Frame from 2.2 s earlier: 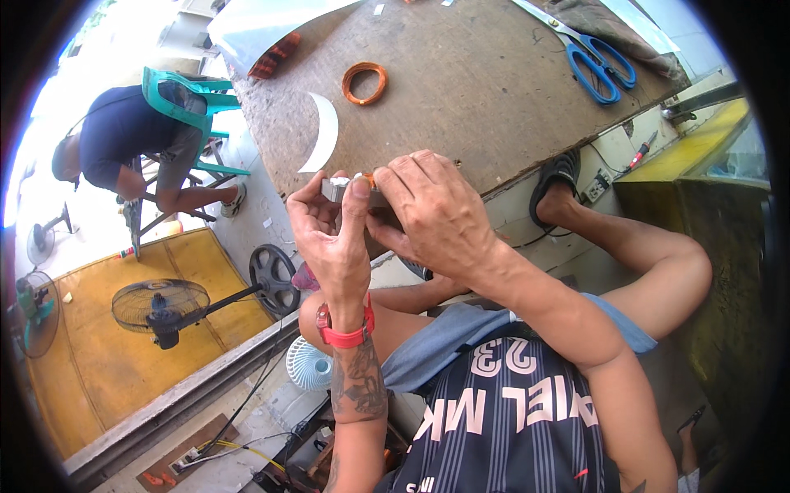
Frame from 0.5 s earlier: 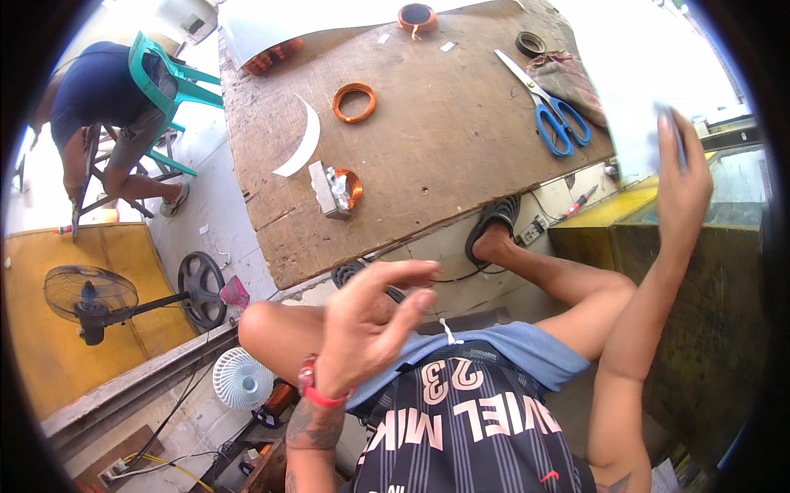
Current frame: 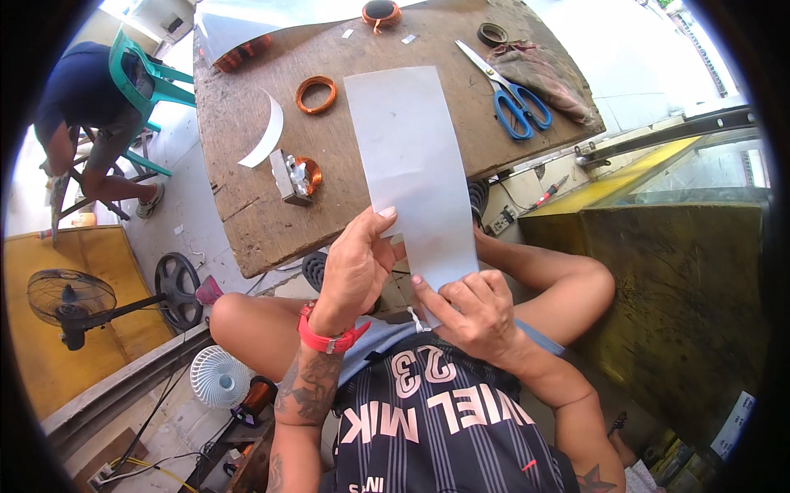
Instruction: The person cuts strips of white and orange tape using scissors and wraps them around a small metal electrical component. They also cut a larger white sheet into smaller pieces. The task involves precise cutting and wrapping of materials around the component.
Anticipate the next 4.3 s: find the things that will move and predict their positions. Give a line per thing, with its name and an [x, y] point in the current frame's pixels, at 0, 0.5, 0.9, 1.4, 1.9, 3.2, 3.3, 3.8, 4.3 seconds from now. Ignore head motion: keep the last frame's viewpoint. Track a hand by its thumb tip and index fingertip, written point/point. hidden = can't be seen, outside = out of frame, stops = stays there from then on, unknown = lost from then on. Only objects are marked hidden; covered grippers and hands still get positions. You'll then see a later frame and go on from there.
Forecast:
translucent white sheet: [413, 173] [347, 128] [319, 144] [328, 145] [320, 113] [404, 119] [409, 120] [421, 131] [422, 131]
blue-handled scissors: [506, 91] [506, 91] [500, 88] [498, 90] [554, 95] [439, 256] stops
left hand: [386, 201]/[413, 192] [311, 168]/[293, 130] [288, 162]/[287, 137] [293, 169]/[286, 134] [295, 161]/[286, 118] [379, 156]/[348, 108] [377, 155]/[344, 107] [391, 170]/[361, 121] [400, 175]/[367, 126]
right hand: [426, 313]/[424, 280] [537, 98]/[542, 76] [536, 117]/[541, 100] [527, 116]/[528, 92] [531, 121]/[533, 92] [415, 304]/[421, 259] [417, 307]/[421, 261] [413, 299]/[421, 255] [413, 298]/[420, 253]

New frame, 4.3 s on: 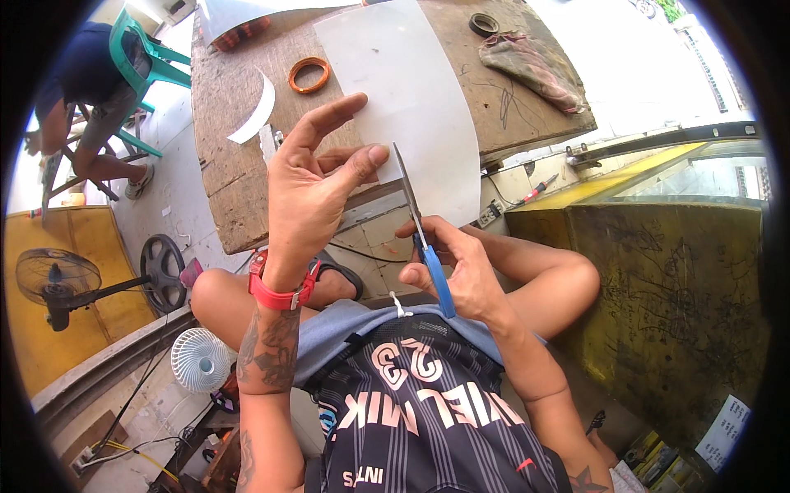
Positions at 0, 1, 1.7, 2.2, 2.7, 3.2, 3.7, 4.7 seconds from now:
translucent white sheet: [410, 111] [414, 107] [427, 110] [452, 126] [470, 120] [515, 97] [498, 78] [520, 94]
blue-handled scissors: [423, 237] [422, 236] [427, 233] [437, 232] [445, 229] [463, 168] [453, 150] [474, 125]
left hand: [385, 152]/[357, 105] [389, 159]/[365, 110] [409, 174]/[385, 121] [415, 161]/[403, 106] [430, 142]/[415, 86] [462, 92]/[455, 42] [452, 80]/[443, 33] [479, 93]/[472, 53]
right hand: [393, 278]/[403, 235] [396, 266]/[411, 241] [403, 256]/[414, 242] [410, 253]/[423, 227] [417, 245]/[429, 225] [441, 184]/[449, 157] [434, 162]/[437, 143] [453, 117]/[450, 115]

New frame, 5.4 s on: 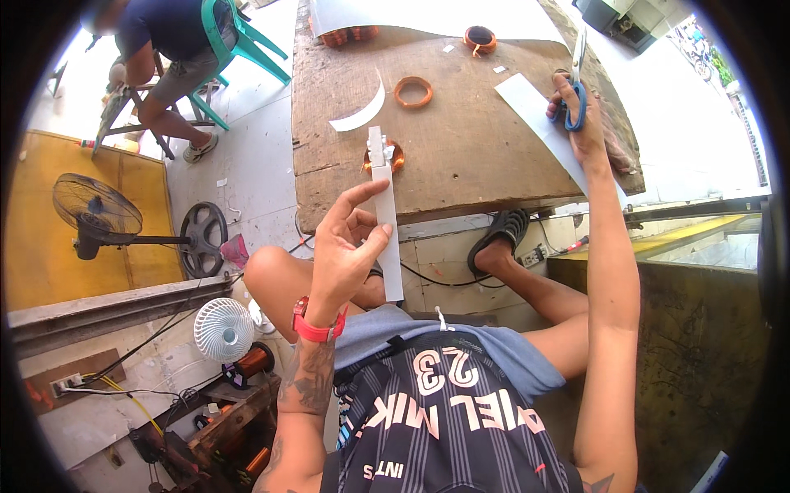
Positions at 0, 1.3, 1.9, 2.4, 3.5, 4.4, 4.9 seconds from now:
blue-handled scissors: [575, 81] [521, 218] [508, 203] [521, 192] [481, 230] [492, 227] [523, 193]
narrow white strip: [386, 232] [456, 225] [459, 240] [452, 191] [470, 168] [458, 170] [477, 199]
left hand: [388, 229]/[380, 185] [457, 225]/[446, 215] [457, 234]/[449, 227] [441, 195]/[439, 186] [462, 163]/[462, 159] [462, 169]/[461, 166] [466, 201]/[461, 190]
right hand: [557, 79]/[553, 81] [475, 233]/[493, 205] [472, 222]/[485, 193] [488, 201]/[501, 182] [464, 242]/[469, 234] [474, 233]/[475, 229] [498, 202]/[502, 186]

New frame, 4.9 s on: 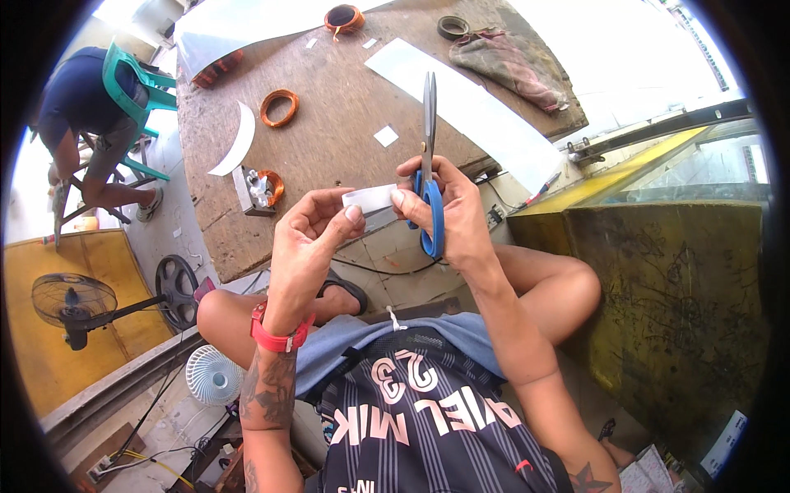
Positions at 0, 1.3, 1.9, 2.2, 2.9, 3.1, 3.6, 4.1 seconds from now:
blue-handled scissors: [427, 173] [386, 226] [407, 214] [441, 185] [512, 69] [514, 60] [488, 59] [488, 59]
narrow white strip: [370, 198] [355, 171] [343, 166] [390, 209] hidden hidden hidden hidden
small white square piece: hidden hidden [484, 93] [484, 93] [484, 93] [484, 93] [487, 94] [436, 162]
left hand: [355, 207]/[353, 194] [340, 173]/[342, 170] [338, 169]/[336, 164] [382, 212]/[376, 199] [393, 64]/[372, 54] [397, 106]/[384, 90] [401, 265]/[396, 247] [391, 271]/[388, 253]
right hand: [393, 195]/[397, 174] [362, 248]/[377, 240] [379, 237]/[398, 214] [406, 214]/[410, 185] [515, 88]/[526, 67] [506, 80]/[510, 71] [488, 93]/[492, 87] [449, 184]/[446, 164]

